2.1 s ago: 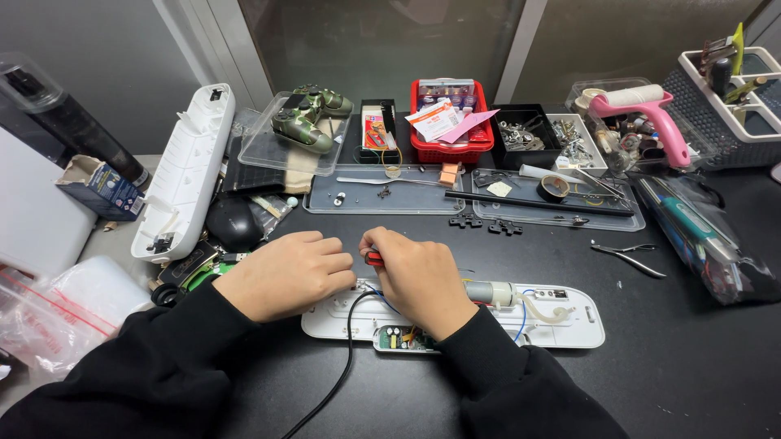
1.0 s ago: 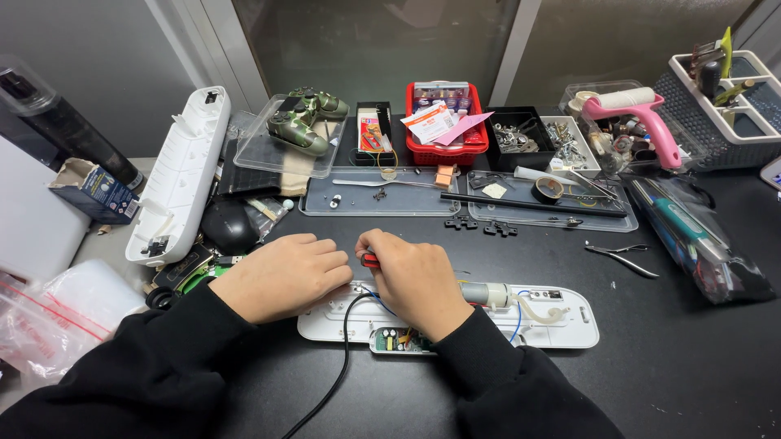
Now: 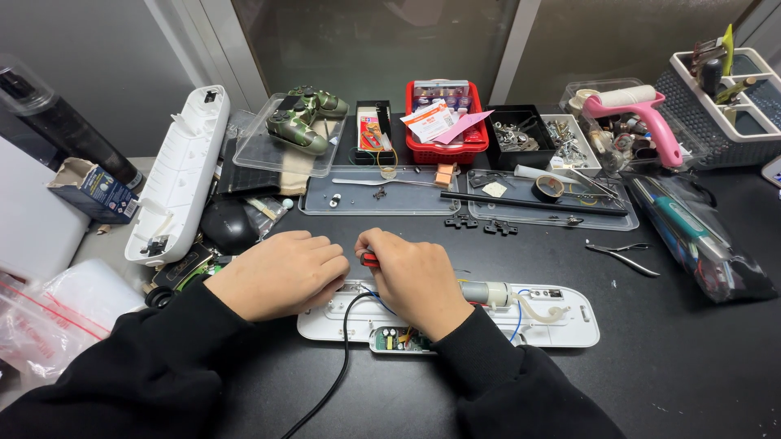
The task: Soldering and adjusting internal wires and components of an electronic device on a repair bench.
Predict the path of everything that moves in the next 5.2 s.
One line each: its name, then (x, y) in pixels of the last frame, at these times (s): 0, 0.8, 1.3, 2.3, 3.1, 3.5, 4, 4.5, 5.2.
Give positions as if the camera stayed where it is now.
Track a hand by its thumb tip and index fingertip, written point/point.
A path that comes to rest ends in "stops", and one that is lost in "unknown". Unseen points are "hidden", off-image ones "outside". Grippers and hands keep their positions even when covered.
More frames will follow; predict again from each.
left hand: (336, 281)/(332, 275) (345, 272)/(337, 267) (350, 262)/(348, 264) (345, 257)/(340, 259) (337, 252)/(333, 262) (306, 274)/(303, 270) (314, 297)/(310, 285) (321, 294)/(325, 283) (324, 290)/(327, 287)
right hand: (377, 264)/(365, 246) (373, 258)/(363, 247) (364, 257)/(359, 252) (349, 257)/(353, 257) (354, 257)/(350, 257) (358, 253)/(357, 256) stops

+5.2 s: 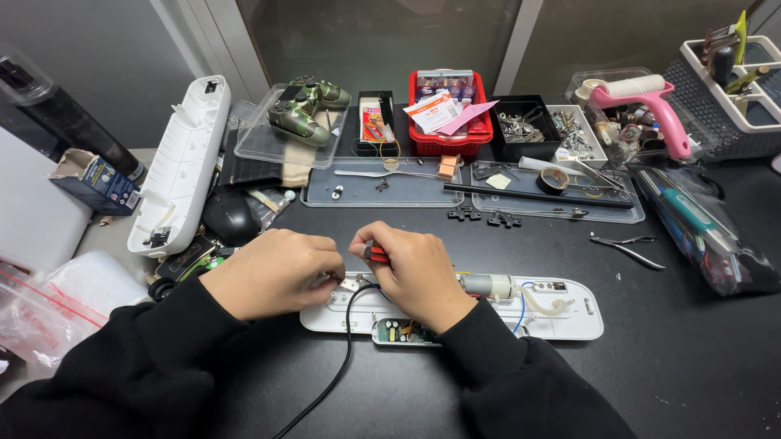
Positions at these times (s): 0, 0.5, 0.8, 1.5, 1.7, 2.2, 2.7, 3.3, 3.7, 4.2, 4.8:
red-handled screwdriver: (377, 254) (377, 254) (377, 254) (373, 257) (374, 257) (362, 275) (362, 275) (363, 273) (373, 259) stops
small metal bracket: (348, 283) (349, 258) (344, 254) (351, 234) (353, 229) (360, 216) (360, 215) (356, 208) stops
left hand: (325, 282)/(328, 280) (334, 263)/(331, 262) (324, 252)/(327, 249) (341, 234)/(342, 224) (347, 244)/(350, 240) (348, 245)/(355, 231) (349, 246)/(358, 223) (350, 247)/(355, 216) (348, 241)/(352, 208) (354, 248)/(352, 245) (349, 242)/(349, 245)
right hand: (361, 247)/(360, 248) (362, 247)/(359, 248) (364, 248)/(361, 249) (364, 253)/(359, 252) (364, 254)/(359, 251) (353, 277)/(351, 274) (349, 275)/(351, 275) (350, 272)/(352, 274) (367, 259)/(360, 255) (371, 249)/(366, 248) (371, 252)/(359, 244)

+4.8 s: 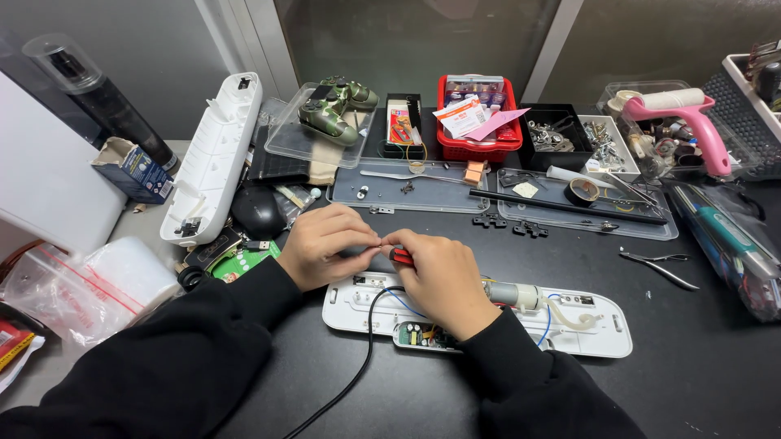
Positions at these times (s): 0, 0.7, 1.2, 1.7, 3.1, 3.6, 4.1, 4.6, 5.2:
left hand: (378, 243)/(378, 246) (371, 212)/(368, 212) (373, 206)/(368, 206) (371, 206)/(367, 207) (372, 207)/(366, 206) (372, 206)/(365, 206) (372, 208)/(366, 207) (373, 208)/(368, 209) (379, 215)/(375, 212)

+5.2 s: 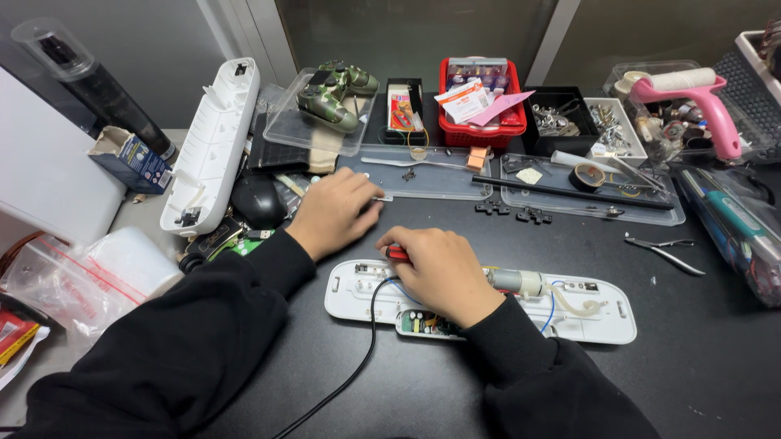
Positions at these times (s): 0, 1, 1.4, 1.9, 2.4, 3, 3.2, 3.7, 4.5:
red-handled screwdriver: (397, 252) (481, 226) (528, 208) (509, 203) (534, 200) (534, 199) (532, 199) (518, 199) (517, 200)
white device base with circuit board and cord: (478, 304) (436, 299) (400, 291) (400, 290) (399, 291) (383, 288) (373, 281) (365, 276) (362, 276)
left hand: (379, 203)/(375, 199) (374, 266)/(354, 269) (395, 245)/(396, 232) (418, 278)/(418, 258) (400, 275)/(405, 261) (365, 272)/(362, 263) (353, 263)/(352, 253) (349, 258)/(340, 247) (346, 275)/(333, 260)
right hand: (398, 254)/(386, 246) (447, 206)/(426, 210) (500, 180)/(469, 182) (480, 182)/(460, 170) (508, 172)/(495, 175) (509, 172)/(495, 174) (506, 172)/(492, 174) (492, 177)/(478, 179) (492, 176)/(478, 178)

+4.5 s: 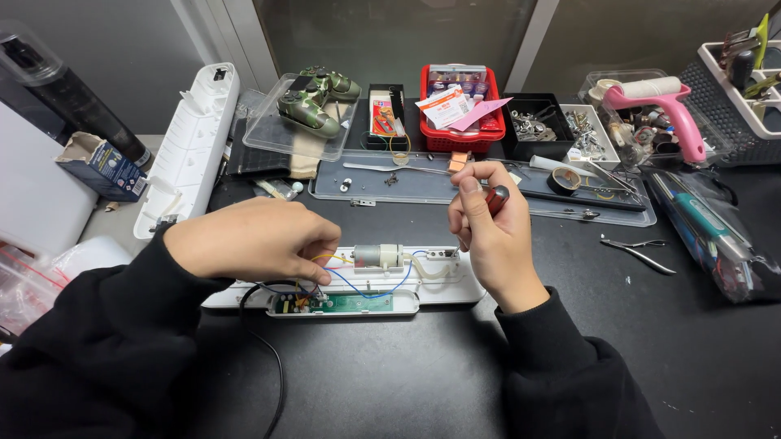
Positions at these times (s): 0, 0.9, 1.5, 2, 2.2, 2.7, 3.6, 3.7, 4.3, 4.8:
red-handled screwdriver: (493, 202) (470, 208) (464, 208) (470, 204) (470, 201) (480, 193) (457, 204) stops
white device base with circuit board and cord: (342, 280) (341, 280) (336, 282) (326, 291) stops
left hand: (324, 280)/(311, 266) (396, 252)/(393, 247) (385, 261)/(388, 261) (390, 264)/(392, 263) (405, 266)/(405, 253) (407, 267)/(412, 264) (402, 260)/(416, 257) stops
right hand: (468, 179)/(455, 181) (433, 201)/(466, 180) (428, 208)/(465, 164) (450, 201)/(475, 156) (446, 200)/(476, 150) (456, 194)/(491, 156) (438, 206)/(451, 167) (436, 206)/(450, 169) (435, 208)/(448, 173) (431, 210)/(445, 173)

